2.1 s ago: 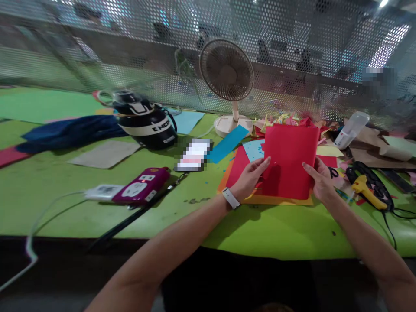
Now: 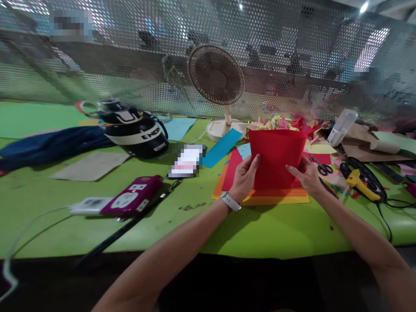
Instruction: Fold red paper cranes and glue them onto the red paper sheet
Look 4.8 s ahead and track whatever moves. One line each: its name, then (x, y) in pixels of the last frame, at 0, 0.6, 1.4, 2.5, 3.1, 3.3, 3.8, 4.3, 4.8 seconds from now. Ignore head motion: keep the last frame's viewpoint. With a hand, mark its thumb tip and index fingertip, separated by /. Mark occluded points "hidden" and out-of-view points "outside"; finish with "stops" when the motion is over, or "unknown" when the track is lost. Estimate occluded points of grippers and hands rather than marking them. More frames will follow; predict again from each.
red paper sheet: (277, 159) (276, 160) (278, 168) (268, 162) (264, 156) (263, 155) (268, 138) (271, 168) (280, 155)
left hand: (260, 157)/(262, 164) (263, 158)/(266, 158) (265, 160)/(266, 164) (257, 156)/(257, 158) (252, 152)/(253, 153) (250, 152)/(251, 152) (235, 144)/(236, 147) (290, 168)/(299, 166) (273, 160)/(276, 162)
right hand: (286, 166)/(288, 157) (287, 164)/(289, 157) (292, 161)/(290, 159) (283, 169)/(298, 175) (282, 170)/(292, 176) (285, 167)/(290, 174) (299, 156)/(297, 162) (297, 161)/(293, 164) (300, 161)/(292, 160)

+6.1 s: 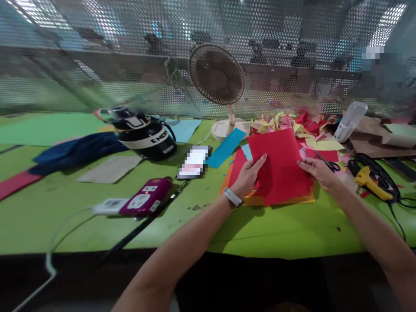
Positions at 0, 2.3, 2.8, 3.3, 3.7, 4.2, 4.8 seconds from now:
red paper sheet: (278, 166) (284, 177) (277, 166) (268, 158) (266, 156) (260, 159) (262, 157)
left hand: (268, 155)/(269, 159) (278, 168)/(272, 172) (270, 160)/(267, 164) (256, 154)/(257, 153) (255, 152)/(255, 152) (251, 157)/(252, 155) (251, 155)/(251, 153)
right hand: (297, 165)/(296, 168) (310, 147)/(306, 154) (293, 164)/(300, 169) (289, 172)/(299, 177) (288, 170)/(297, 176) (320, 150)/(320, 154) (321, 180)/(323, 173)

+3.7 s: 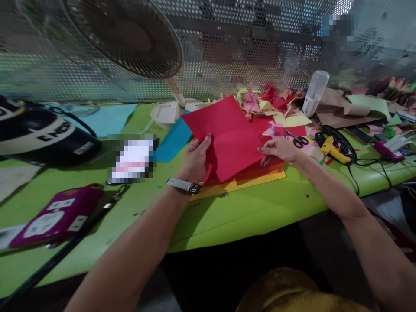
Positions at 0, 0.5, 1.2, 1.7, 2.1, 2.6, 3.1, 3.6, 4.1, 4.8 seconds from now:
red paper sheet: (225, 139) (221, 144) (225, 141) (222, 147) (219, 152) (216, 157) (219, 166) (216, 169) (218, 167) (223, 164)
orange and black utility knife: hidden (305, 165) (305, 165) (308, 157) (326, 145) (278, 145) (281, 148) (283, 147) (286, 146) (282, 151)
right hand: (252, 150)/(263, 155) (286, 125)/(286, 129) (291, 156)/(294, 149) (297, 146)/(301, 146) (311, 132)/(306, 137) (280, 153)/(275, 140) (287, 156)/(279, 148) (287, 157)/(280, 150) (288, 157)/(281, 150) (282, 158)/(274, 152)

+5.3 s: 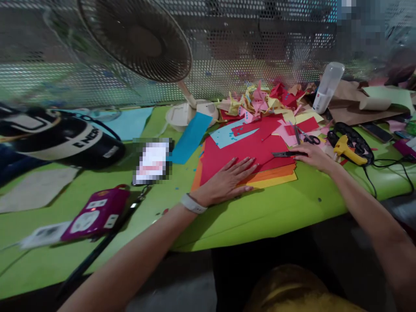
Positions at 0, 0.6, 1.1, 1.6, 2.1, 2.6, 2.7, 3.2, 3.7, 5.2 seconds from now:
orange and black utility knife: (291, 154) (289, 155) (289, 157) (288, 157) (286, 157) (286, 157) (286, 157) (287, 157) (287, 149) (273, 149)
left hand: (252, 190)/(260, 166) (252, 190)/(260, 168) (252, 191)/(259, 168) (262, 177)/(266, 161) (269, 178)/(271, 161) (266, 176)/(269, 163) (266, 176)/(269, 163) (257, 185)/(264, 168) (250, 191)/(255, 171) (220, 217)/(230, 188)
right hand: (295, 157)/(286, 152) (292, 157)/(285, 154) (292, 159)/(285, 156) (292, 159)/(284, 157) (292, 160)/(284, 157) (291, 159)/(284, 157) (291, 159)/(284, 157) (292, 159)/(285, 157) (294, 153)/(287, 149) (275, 156)/(271, 148)

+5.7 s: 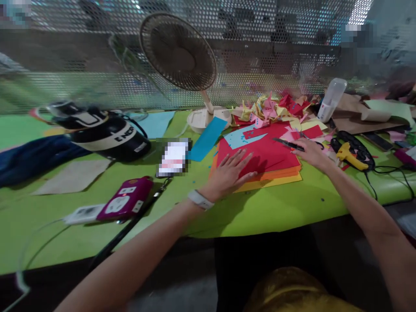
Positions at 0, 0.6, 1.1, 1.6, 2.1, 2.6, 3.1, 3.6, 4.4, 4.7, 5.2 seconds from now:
orange and black utility knife: (290, 145) (300, 153) (300, 156) (302, 156) (300, 157) (297, 157) (296, 158) (296, 158) (295, 153) (295, 154) (290, 154)
left hand: (253, 174)/(251, 155) (260, 172)/(261, 156) (261, 172)/(259, 157) (261, 172)/(260, 157) (260, 173)/(259, 157) (265, 178)/(272, 167) (266, 179)/(271, 168) unknown
right hand: (291, 150)/(287, 143) (305, 156)/(298, 150) (306, 159)/(298, 154) (307, 160)/(299, 155) (305, 160)/(297, 156) (300, 160)/(292, 156) (298, 161)/(291, 156) (298, 160)/(291, 156) (300, 156)/(294, 151) (300, 156)/(294, 152) (296, 157)/(288, 152)

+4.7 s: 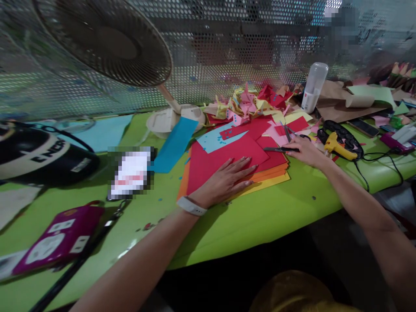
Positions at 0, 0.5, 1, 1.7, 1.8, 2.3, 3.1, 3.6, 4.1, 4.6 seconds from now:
orange and black utility knife: (282, 150) (276, 151) (274, 153) (273, 155) (272, 155) (270, 151) (284, 151) (283, 155) stops
left hand: (251, 183)/(257, 167) (251, 184)/(257, 167) (250, 178)/(245, 152) (251, 177)/(247, 152) (250, 177)/(247, 152) (251, 178)/(248, 152) (251, 178)/(254, 160) (251, 179)/(256, 163) (252, 181)/(257, 164) (256, 183)/(259, 166)
right hand: (287, 152)/(280, 148) (283, 154)/(274, 149) (282, 157)/(273, 152) (281, 158)/(273, 154) (281, 158)/(273, 154) (280, 154)/(271, 148) (289, 154)/(279, 150) (285, 157)/(277, 154) stops

